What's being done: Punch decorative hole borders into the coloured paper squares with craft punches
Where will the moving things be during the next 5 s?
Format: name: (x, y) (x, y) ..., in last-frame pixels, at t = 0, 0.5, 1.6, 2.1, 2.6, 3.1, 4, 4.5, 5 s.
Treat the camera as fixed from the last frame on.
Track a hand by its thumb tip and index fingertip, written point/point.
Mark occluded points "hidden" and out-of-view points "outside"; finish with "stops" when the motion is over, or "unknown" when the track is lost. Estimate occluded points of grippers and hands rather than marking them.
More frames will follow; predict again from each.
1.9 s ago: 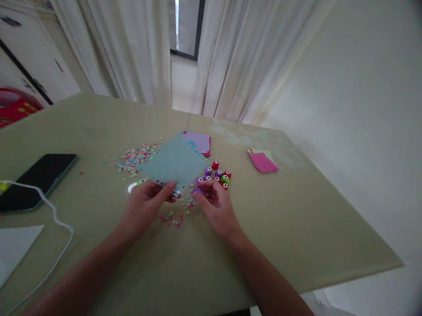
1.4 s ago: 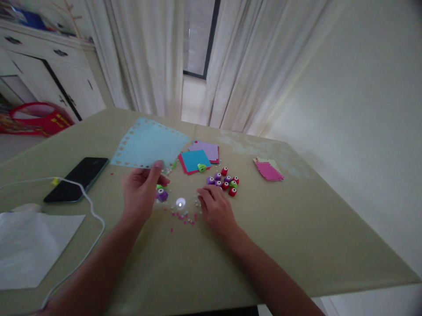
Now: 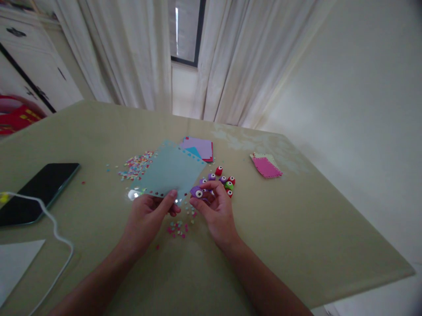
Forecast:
light blue paper square: (171, 171) (174, 176) (179, 182) (181, 184) (182, 184) (183, 186) (181, 181) stops
left hand: (179, 193)/(178, 210) (184, 196)/(180, 211) (186, 202)/(182, 215) (186, 204)/(182, 218) (186, 205)/(182, 217) (186, 205)/(185, 212) (187, 203)/(182, 208) (186, 202)/(180, 212) (186, 203)/(181, 209)
right hand: (190, 200)/(202, 189) (188, 203)/(201, 186) (193, 197)/(192, 198) (193, 198)/(193, 201) (192, 199)/(196, 207) (191, 201)/(191, 203) stops

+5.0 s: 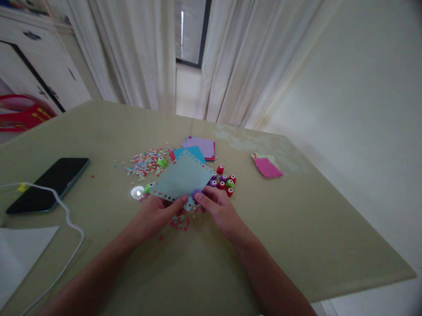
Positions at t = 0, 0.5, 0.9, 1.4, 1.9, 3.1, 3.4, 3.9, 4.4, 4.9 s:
light blue paper square: (182, 177) (182, 177) (173, 169) (113, 154) (124, 159) (179, 178) (180, 183) (180, 191) stops
purple craft punch: (196, 195) (195, 197) (206, 187) (204, 189) (202, 191) hidden hidden hidden hidden hidden
green craft punch: (148, 189) (148, 189) (148, 189) (148, 189) (160, 211) (205, 193) (207, 192) (204, 193) (206, 194) (206, 196)
left hand: (188, 197)/(183, 203) (188, 197)/(184, 201) (181, 188)/(175, 198) (141, 168)/(145, 183) (149, 169)/(150, 182) (190, 194)/(182, 214) (191, 199)/(183, 220) (192, 202)/(185, 219) (193, 202)/(182, 221) (190, 205)/(182, 220)
right hand: (194, 194)/(191, 198) (192, 196)/(192, 200) (205, 187)/(207, 180) (189, 194)/(186, 182) (161, 213)/(160, 210) (203, 190)/(203, 191) (204, 190)/(206, 188) (203, 190)/(203, 194) (200, 193)/(204, 200) (197, 196)/(201, 203)

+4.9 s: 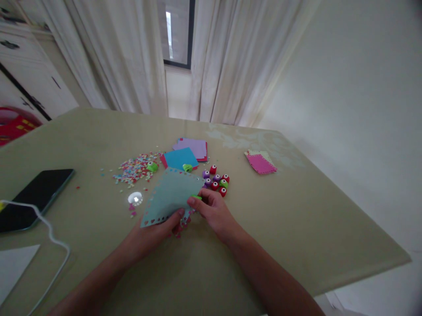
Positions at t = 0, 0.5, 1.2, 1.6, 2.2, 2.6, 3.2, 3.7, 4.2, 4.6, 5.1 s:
light blue paper square: (172, 196) (164, 188) (150, 183) (182, 207) (247, 170) (242, 161) (245, 160) (234, 161) (202, 174) (187, 172) (178, 177)
green craft punch: (196, 199) (199, 191) (201, 191) (204, 196) (209, 203) (209, 203) (209, 203) (209, 203) (209, 203) hidden hidden
green craft punch: (152, 167) (152, 167) (152, 167) (152, 167) (152, 167) (152, 167) (152, 167) (158, 163) (195, 204) (194, 203) (206, 192)
left hand: (182, 209)/(175, 225) (176, 200)/(168, 220) (167, 195)/(170, 209) (187, 215)/(182, 222) (199, 202)/(202, 201) (206, 199)/(210, 195) (191, 172)/(189, 173) (163, 166)/(164, 163) (195, 203)/(193, 198) (191, 203)/(192, 198) (174, 183)/(160, 172)
right hand: (186, 199)/(193, 206) (194, 191)/(199, 189) (198, 191)/(195, 187) (195, 210)/(198, 201) (250, 178)/(243, 186) (246, 169)/(242, 178) (249, 170)/(243, 179) (235, 172)/(232, 181) (206, 188)/(206, 195) (186, 215)/(195, 196) (200, 198)/(201, 187)

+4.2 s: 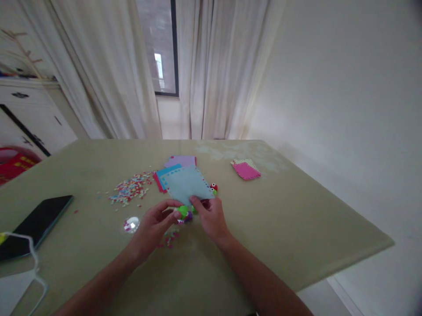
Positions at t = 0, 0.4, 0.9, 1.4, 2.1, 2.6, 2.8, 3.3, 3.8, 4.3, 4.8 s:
light blue paper square: (188, 184) (174, 184) (168, 191) (169, 194) (172, 192) (171, 191) (172, 194) (176, 195) (178, 196) stops
green craft punch: (183, 212) (181, 210) (191, 199) (186, 207) (183, 210) (183, 211) (183, 211) (187, 207) stops
left hand: (182, 210)/(182, 208) (178, 211)/(180, 207) (164, 195)/(152, 188) (166, 200)/(163, 202) (169, 202)/(164, 206) (167, 201)/(162, 209) (169, 203)/(164, 210) (172, 207)/(171, 218) (175, 207)/(174, 216) stops
right hand: (191, 196)/(194, 203) (174, 222)/(181, 204) (186, 205)/(188, 196) (185, 203)/(185, 204) (177, 221)/(180, 210) (178, 222)/(182, 210) (178, 221)/(182, 211) (182, 212)/(186, 204) (185, 207)/(187, 209) stops

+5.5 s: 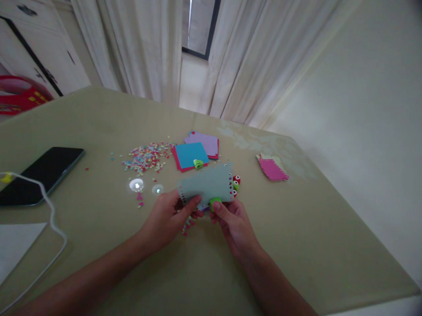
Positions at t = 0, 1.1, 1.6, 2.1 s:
light blue paper square: (206, 186) (149, 139) (146, 137) (155, 141)
green craft punch: (215, 204) (185, 213) (207, 191) (207, 196)
left hand: (200, 199)/(197, 207) (159, 156)/(159, 166) (156, 156)/(154, 167) (162, 160)/(160, 171)
right hand: (213, 202)/(213, 203) (179, 218)/(183, 208) (201, 195)/(199, 189) (211, 189)/(207, 185)

